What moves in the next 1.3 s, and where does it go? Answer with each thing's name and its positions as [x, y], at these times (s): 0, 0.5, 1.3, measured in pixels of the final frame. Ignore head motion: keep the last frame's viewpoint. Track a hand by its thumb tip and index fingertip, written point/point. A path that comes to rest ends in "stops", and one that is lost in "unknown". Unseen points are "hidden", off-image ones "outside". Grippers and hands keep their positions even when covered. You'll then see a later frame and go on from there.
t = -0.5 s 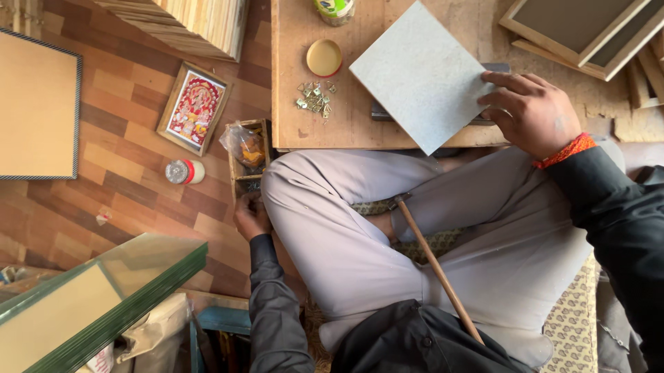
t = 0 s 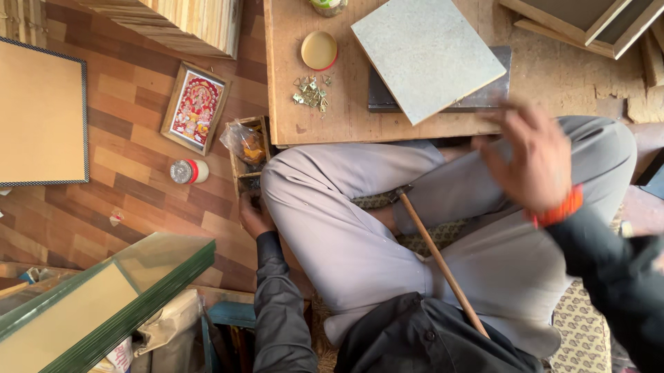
small hammer with wooden handle: [440, 260] [436, 245] [517, 154]
left hand: [262, 194]/[259, 193] [405, 92]/[406, 87] [455, 96]/[448, 93]
right hand: [477, 141]/[482, 113] [466, 301]/[454, 244] [524, 228]/[536, 189]

